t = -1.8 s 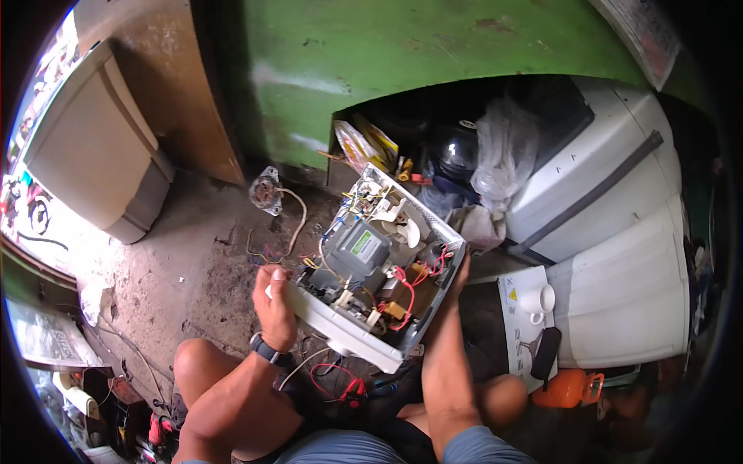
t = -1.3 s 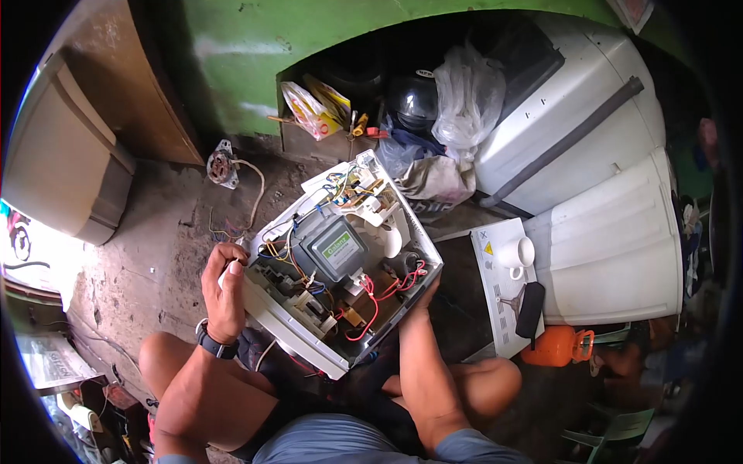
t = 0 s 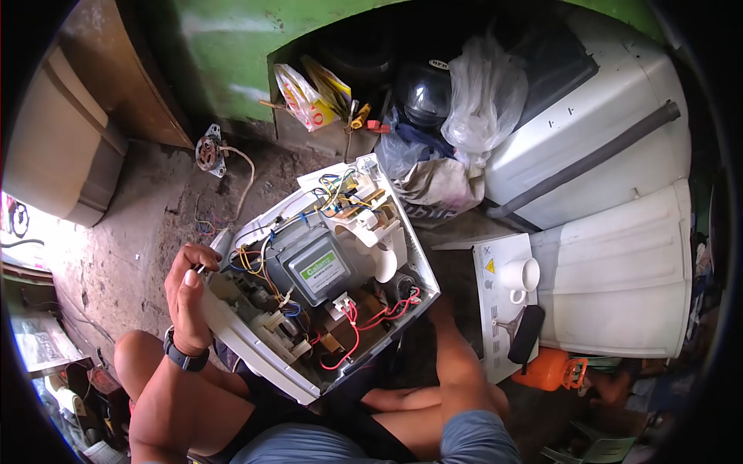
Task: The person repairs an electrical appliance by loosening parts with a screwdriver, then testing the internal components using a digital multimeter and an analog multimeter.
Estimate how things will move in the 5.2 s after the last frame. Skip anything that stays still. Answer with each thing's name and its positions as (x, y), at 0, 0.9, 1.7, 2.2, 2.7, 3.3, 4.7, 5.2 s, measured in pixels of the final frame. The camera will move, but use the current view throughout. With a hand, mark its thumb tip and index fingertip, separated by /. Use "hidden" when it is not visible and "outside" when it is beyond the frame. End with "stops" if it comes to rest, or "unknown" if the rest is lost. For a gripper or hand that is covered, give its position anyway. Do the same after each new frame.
white microwave oven with cover removed: (322, 282) (293, 314) (289, 321) (289, 322) (291, 322) (294, 319) (288, 325) (287, 321)
blue and black screwdriver: hidden (345, 172) (327, 219) (320, 219) (326, 216) (328, 215) (319, 215) (309, 217)
right hand: (424, 299)/(432, 288) (334, 133)/(340, 136) (310, 186)/(317, 186) (303, 190)/(311, 190) (311, 183)/(316, 184) (315, 183)/(318, 186) (291, 200)/(296, 184) (288, 181)/(287, 200)

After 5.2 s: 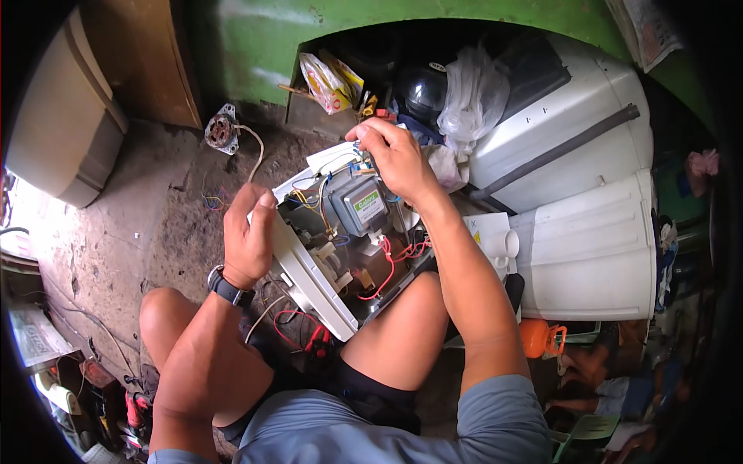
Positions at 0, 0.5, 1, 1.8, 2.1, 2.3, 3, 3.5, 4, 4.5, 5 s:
blue and black screwdriver: (370, 155) (385, 187) (369, 169) (365, 162) (369, 166) (361, 154) (359, 155) (355, 142) (358, 145) (361, 147) (360, 150)
right hand: (360, 127)/(350, 144) (366, 130)/(360, 150) (359, 137)/(353, 140) (353, 127)/(353, 146) (354, 129)/(344, 135) (353, 128)/(346, 133) (347, 127)/(343, 132) (340, 139)/(346, 120) (335, 141)/(338, 108) (344, 163)/(351, 127) (346, 160)/(351, 134)

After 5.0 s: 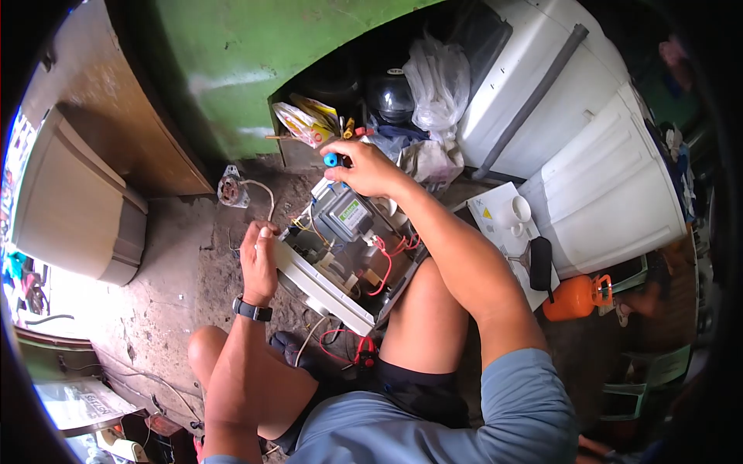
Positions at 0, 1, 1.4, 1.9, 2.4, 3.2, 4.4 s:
white microwave oven with cover removed: (346, 241) (342, 242) (350, 243) (351, 241) (351, 241) (330, 235) (338, 221)
blue and black screwdriver: (336, 162) (333, 159) (378, 136) (509, 216) (457, 309) (459, 287) (459, 287)
left hand: (264, 227)/(276, 233) (262, 226)/(274, 234) (258, 229)/(272, 236) (277, 240)/(268, 223) (279, 247)/(270, 223) (273, 240)/(260, 224) (272, 239)/(256, 225)
right hand: (325, 174)/(324, 152) (321, 160)/(317, 152) (359, 122)/(363, 97) (549, 202)/(549, 195) (450, 323)/(454, 313) (449, 302)/(443, 295) (415, 338)/(405, 329)

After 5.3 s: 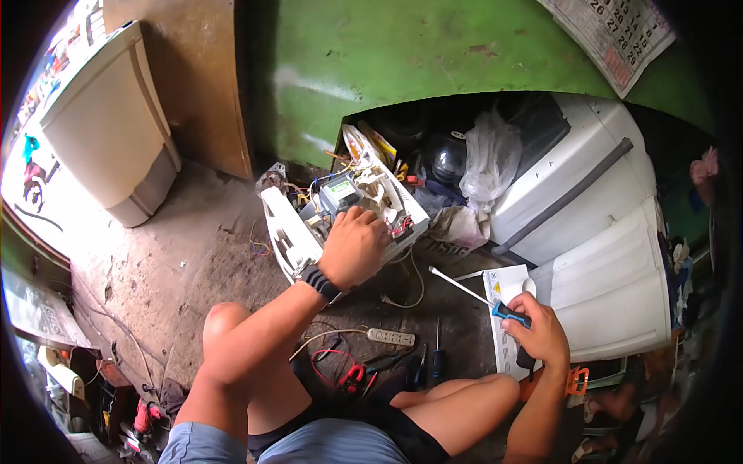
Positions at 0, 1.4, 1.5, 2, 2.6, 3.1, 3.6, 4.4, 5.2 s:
blue and black flathead screwdriver: (490, 305) (487, 210) (486, 201) (481, 195) (466, 175) (464, 172) (474, 182) stops
left hand: (383, 241)/(382, 235) (403, 224)/(398, 222) (404, 224)/(398, 222) (406, 221)/(399, 217) (407, 219)/(401, 214) (411, 219)/(406, 215) (413, 217)/(410, 213) (413, 211)/(409, 209) (416, 208)/(412, 204)
right hand: (503, 325)/(511, 310) (508, 216)/(516, 197) (511, 207)/(521, 191) (502, 185)/(512, 168) (478, 158)/(492, 157) (485, 140)/(484, 140) (497, 150)/(496, 154) (501, 158)/(502, 161) (498, 153)/(502, 154)

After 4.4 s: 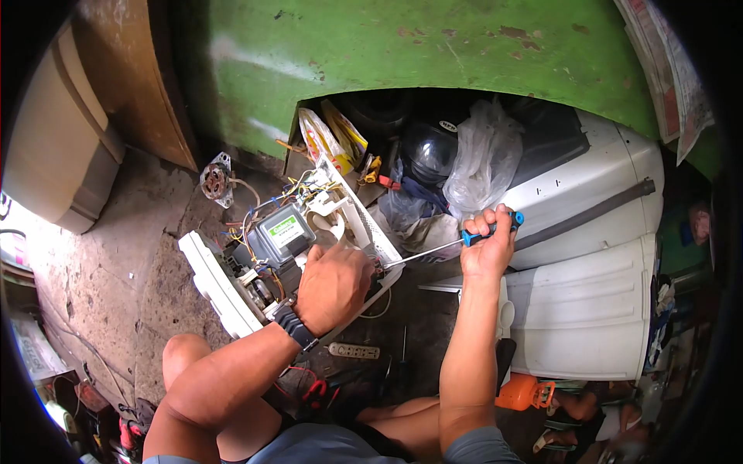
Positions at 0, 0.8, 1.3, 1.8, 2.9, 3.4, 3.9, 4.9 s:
blue and black flathead screwdriver: (461, 240) (461, 241) (491, 262) (464, 316) (438, 314) (435, 261) (389, 194) (386, 189)
left hand: (368, 273)/(363, 267) (373, 269)/(368, 261) (359, 259)/(364, 240) (349, 263)/(348, 258) (348, 264)/(340, 263) (349, 266)/(344, 263) stops
right hand: (504, 206)/(504, 208) (505, 206)/(509, 205) (530, 244)/(531, 237) (487, 322)/(493, 312) (460, 335)/(465, 314) (473, 274)/(475, 245) (399, 124)/(411, 126) (379, 122)/(391, 118)

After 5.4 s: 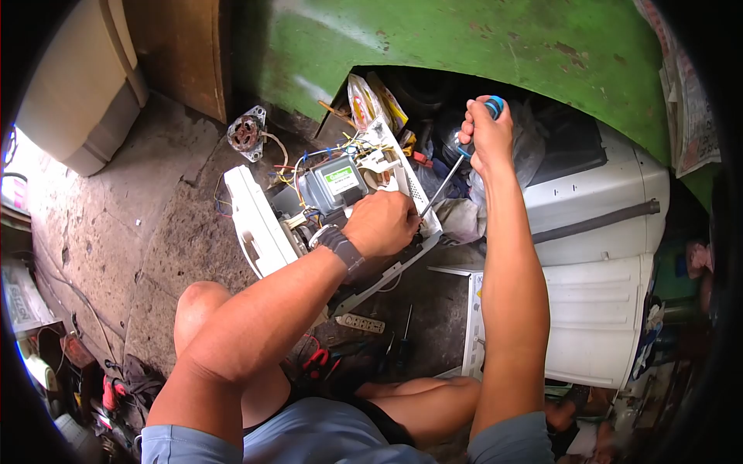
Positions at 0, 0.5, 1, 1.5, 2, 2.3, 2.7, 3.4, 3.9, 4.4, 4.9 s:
blue and black flathead screwdriver: (462, 157) (440, 147) (481, 183) (510, 274) (503, 314) (493, 319) (481, 312) (465, 303) (459, 296) (466, 302) (472, 320)
left hand: (413, 220)/(407, 219) (412, 216)/(401, 217) (410, 213)/(400, 210) (405, 210)/(409, 200) (408, 206)/(408, 202) (408, 208)/(409, 204) (410, 210)/(411, 206) (408, 212)/(410, 210) (410, 214)/(416, 211) (412, 212)/(416, 202) (405, 223)/(414, 202)
right hand: (468, 101)/(478, 99) (431, 97)/(440, 95) (505, 121)/(512, 118) (559, 250)/(561, 243) (541, 289)/(545, 283) (529, 290)/(532, 285) (516, 284)/(519, 278) (491, 271)/(495, 267) (481, 264)/(484, 261) (487, 270)/(491, 266) (495, 287)/(499, 283)

